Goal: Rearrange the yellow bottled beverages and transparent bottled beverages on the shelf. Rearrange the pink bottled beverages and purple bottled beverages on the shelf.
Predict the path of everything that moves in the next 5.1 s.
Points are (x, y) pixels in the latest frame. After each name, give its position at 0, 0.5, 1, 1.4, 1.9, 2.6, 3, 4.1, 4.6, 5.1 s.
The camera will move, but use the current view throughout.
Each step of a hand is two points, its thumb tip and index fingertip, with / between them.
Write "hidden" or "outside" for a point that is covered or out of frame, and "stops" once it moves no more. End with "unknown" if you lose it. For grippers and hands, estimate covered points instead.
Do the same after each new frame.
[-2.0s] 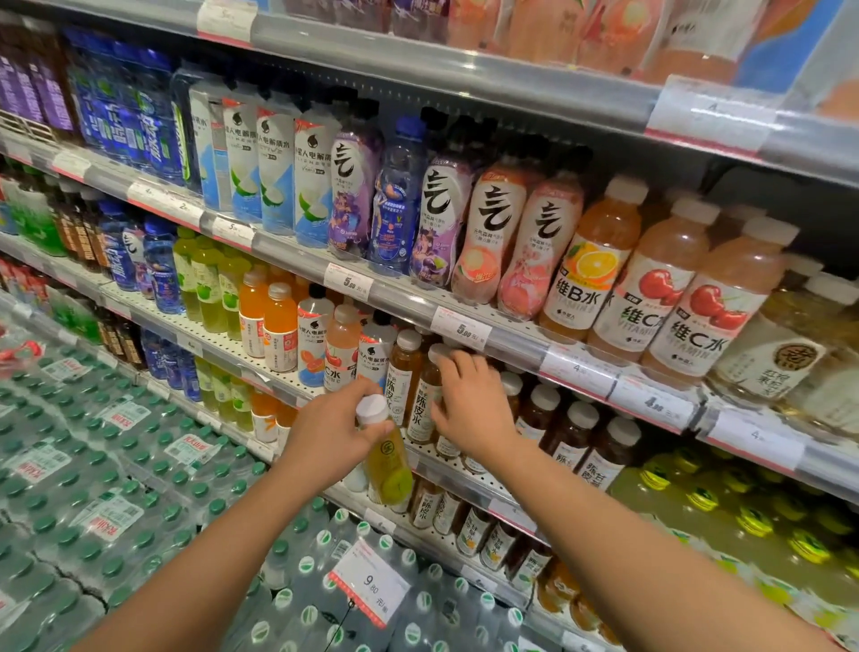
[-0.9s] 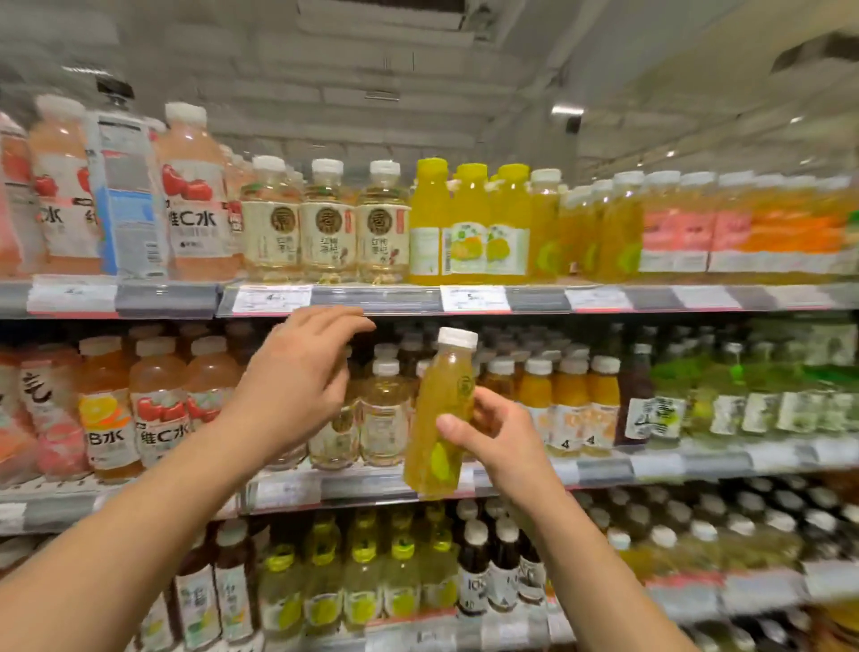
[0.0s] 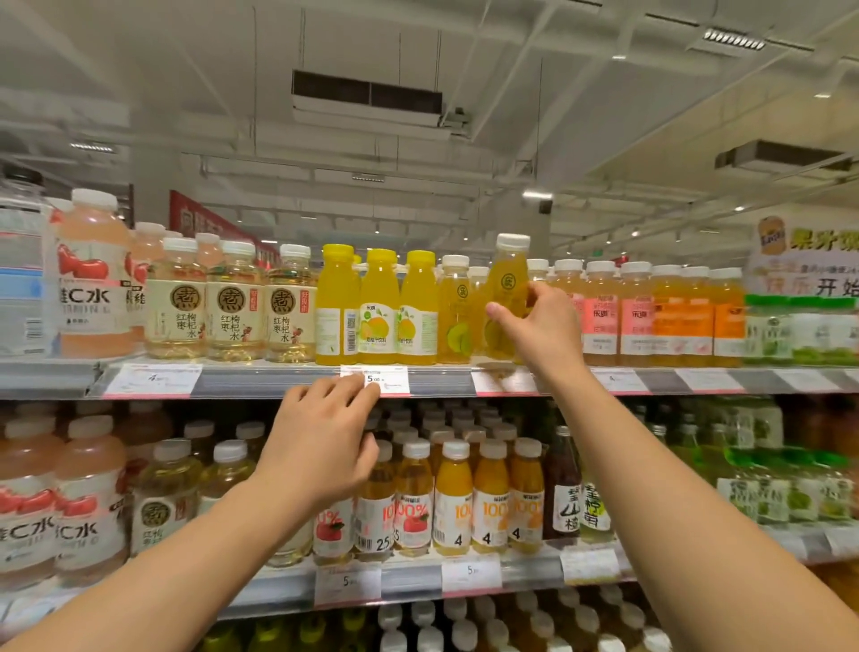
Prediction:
yellow juice bottle with white cap: (505, 298) (493, 313) stops
left hand: (368, 444)/(366, 401) (369, 448)/(365, 404) (372, 443)/(369, 397) (377, 437)/(376, 384) (364, 452)/(366, 408) outside unknown
right hand: (483, 298)/(503, 302) (481, 317)/(521, 302) (483, 341)/(511, 344) (484, 345)/(511, 353) (407, 421)/(419, 400) outside unknown

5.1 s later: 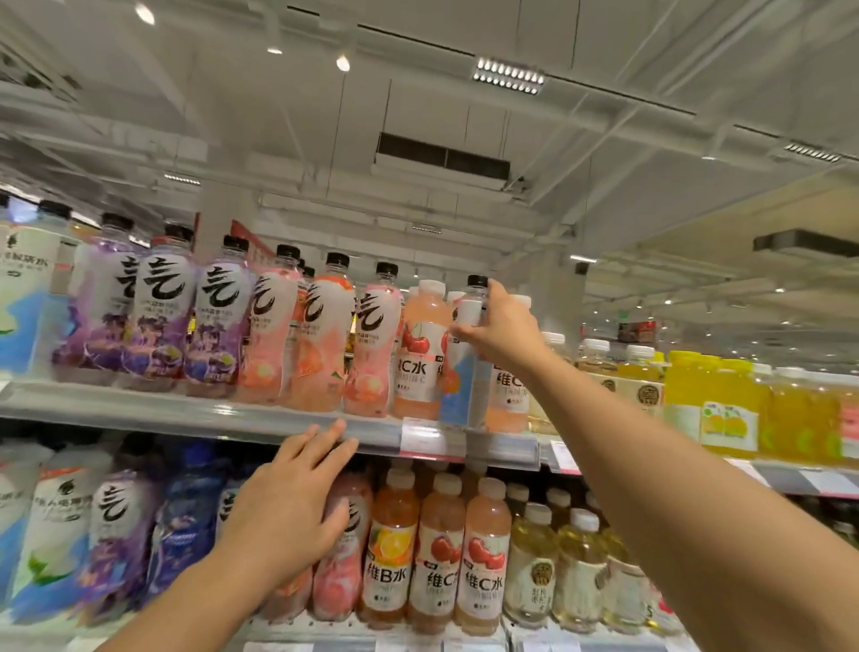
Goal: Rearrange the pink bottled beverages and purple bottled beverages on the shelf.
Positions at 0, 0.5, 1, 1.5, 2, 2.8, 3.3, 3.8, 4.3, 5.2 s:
white and blue grapefruit drink bottle with black cap: (466, 355) (471, 351) (483, 354) (489, 531) outside outside outside outside outside outside
left hand: (346, 506)/(351, 452) (346, 508)/(349, 457) (350, 500)/(356, 436) (341, 504)/(355, 448) outside outside outside outside outside outside
right hand: (445, 332)/(480, 299) (444, 332)/(490, 297) (463, 350)/(512, 298) (489, 531)/(534, 460) outside outside outside outside outside outside

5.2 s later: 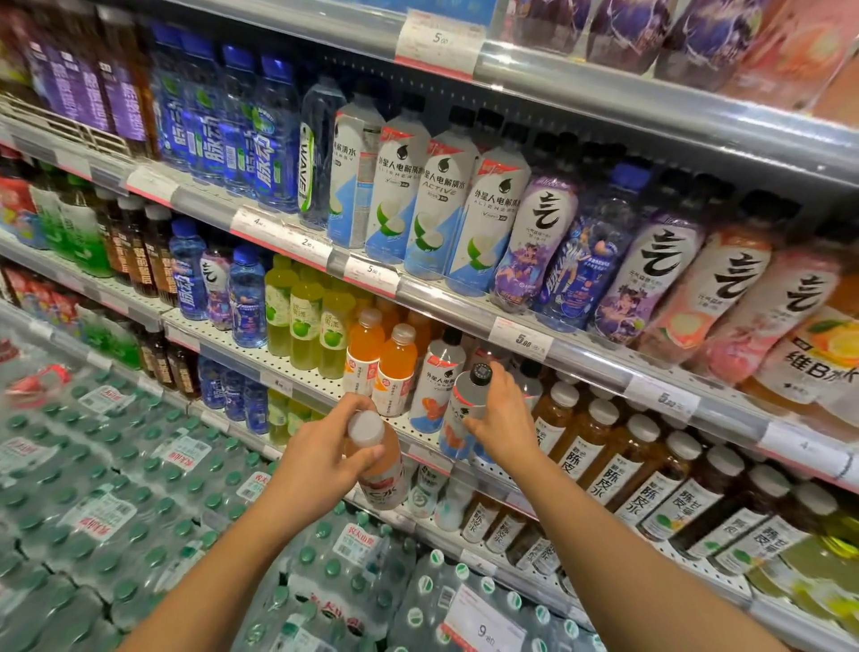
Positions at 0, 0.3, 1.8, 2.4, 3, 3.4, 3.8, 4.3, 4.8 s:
white and blue grapefruit drink bottle with black cap: (464, 411) (465, 412) (481, 404) stops
pink cherry vitamin C water bottle: (377, 461) (376, 458) (402, 466) (549, 521) outside outside outside outside outside
left hand: (383, 449)/(377, 414) (381, 449)/(376, 414) (413, 451)/(407, 418) (601, 493)/(581, 450) outside outside outside outside outside
right hand: (464, 419)/(488, 362) (470, 411)/(492, 356) (490, 409)/(497, 361) (545, 563)/(571, 484) (846, 606)/outside outside outside outside outside

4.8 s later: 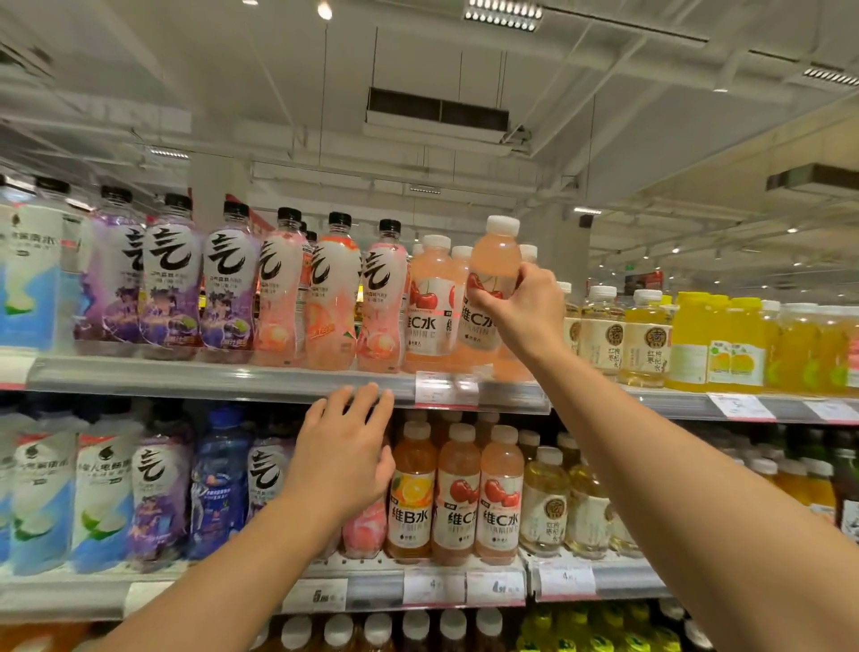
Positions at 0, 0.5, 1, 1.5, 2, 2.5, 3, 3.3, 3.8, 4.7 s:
pink cherry vitamin C water bottle: (489, 292) (473, 307) stops
left hand: (380, 459)/(378, 405) (381, 460)/(379, 405) (381, 460)/(379, 405) (406, 373)/(415, 345) (449, 260)/(441, 219) (452, 275)/(444, 225) (452, 267)/(442, 224) (448, 275)/(444, 224) (465, 398)/(452, 385) unknown
right hand: (460, 287)/(493, 284) (455, 298)/(499, 275) (467, 302)/(498, 284) (523, 286)/(544, 272) (501, 295)/(535, 274) (508, 302)/(531, 292) (513, 303)/(531, 288) (518, 308)/(536, 284) (513, 455)/(493, 426) outside

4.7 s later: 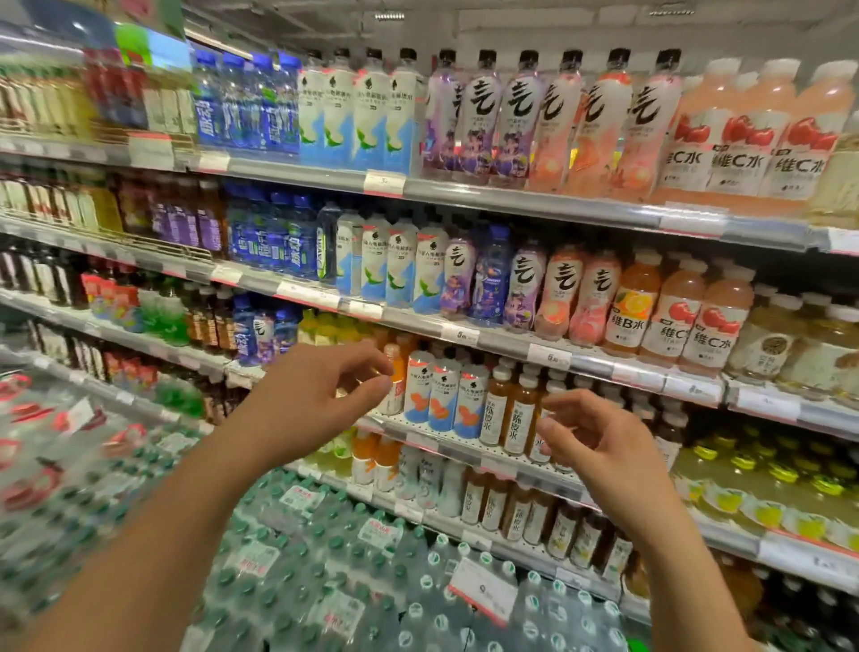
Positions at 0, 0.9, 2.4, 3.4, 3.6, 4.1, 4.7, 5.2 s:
blue sports drink bottle: (491, 278) (491, 278) (491, 278) (482, 278) (489, 271) (404, 318) (304, 335) (279, 346)
left hand: (392, 381)/(397, 376) (301, 494)/(313, 467) (403, 357)/(405, 311) (394, 357)/(407, 311) (390, 360)/(402, 327) (307, 372)/(313, 365) (234, 357)/(242, 348) (234, 341)/(240, 330)
right hand: (538, 421)/(539, 407) (398, 504)/(418, 473) (479, 262)/(513, 226) (468, 271)/(497, 250) (474, 264)/(503, 236) (388, 308)/(414, 279) (288, 325)/(306, 302) (260, 337)/(280, 315)

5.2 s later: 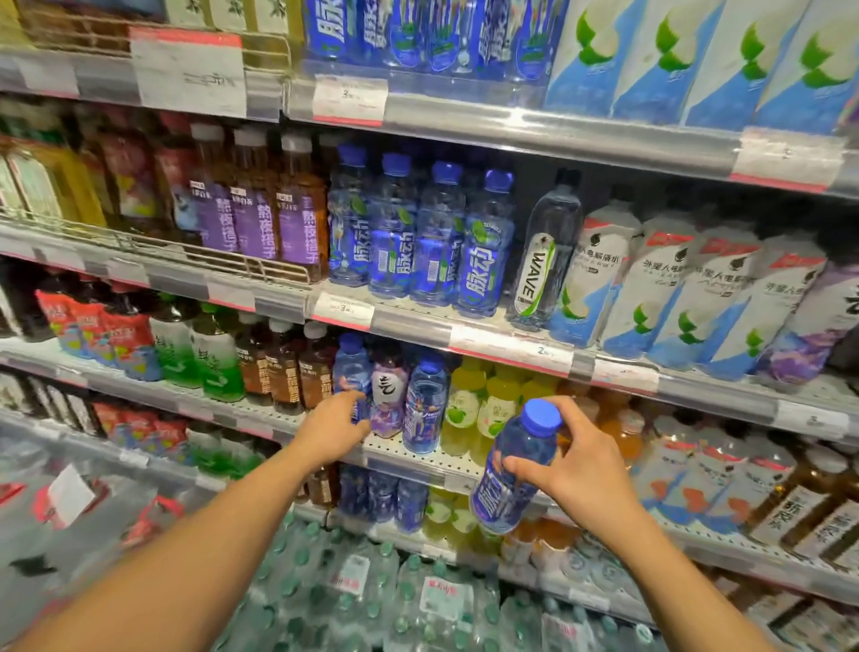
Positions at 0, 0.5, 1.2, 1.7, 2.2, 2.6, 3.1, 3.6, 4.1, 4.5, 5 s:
blue sports drink bottle: (515, 467) (483, 459) (409, 436) (380, 407) (381, 398) (383, 396) stops
purple grape sparkling water bottle: (388, 394) (385, 402) (341, 420) (282, 452) (282, 491) (286, 504) (329, 513) (547, 541) (804, 578) outside outside
left hand: (367, 424)/(361, 396) (401, 372)/(381, 351) (339, 405)/(333, 387) (273, 430)/(264, 413) (274, 469)/(266, 449) (278, 485)/(271, 464) (336, 480)/(322, 463) (569, 484)/(539, 459) outside/(847, 474) outside (773, 457)/(764, 392)
right hand: (502, 468)/(529, 419) (470, 463)/(494, 415) (392, 438)/(419, 403) (362, 403)/(392, 374) (373, 381)/(395, 349) (382, 380)/(399, 344) (382, 453)/(383, 425) (533, 578)/(549, 493) (813, 608)/(835, 528) outside outside

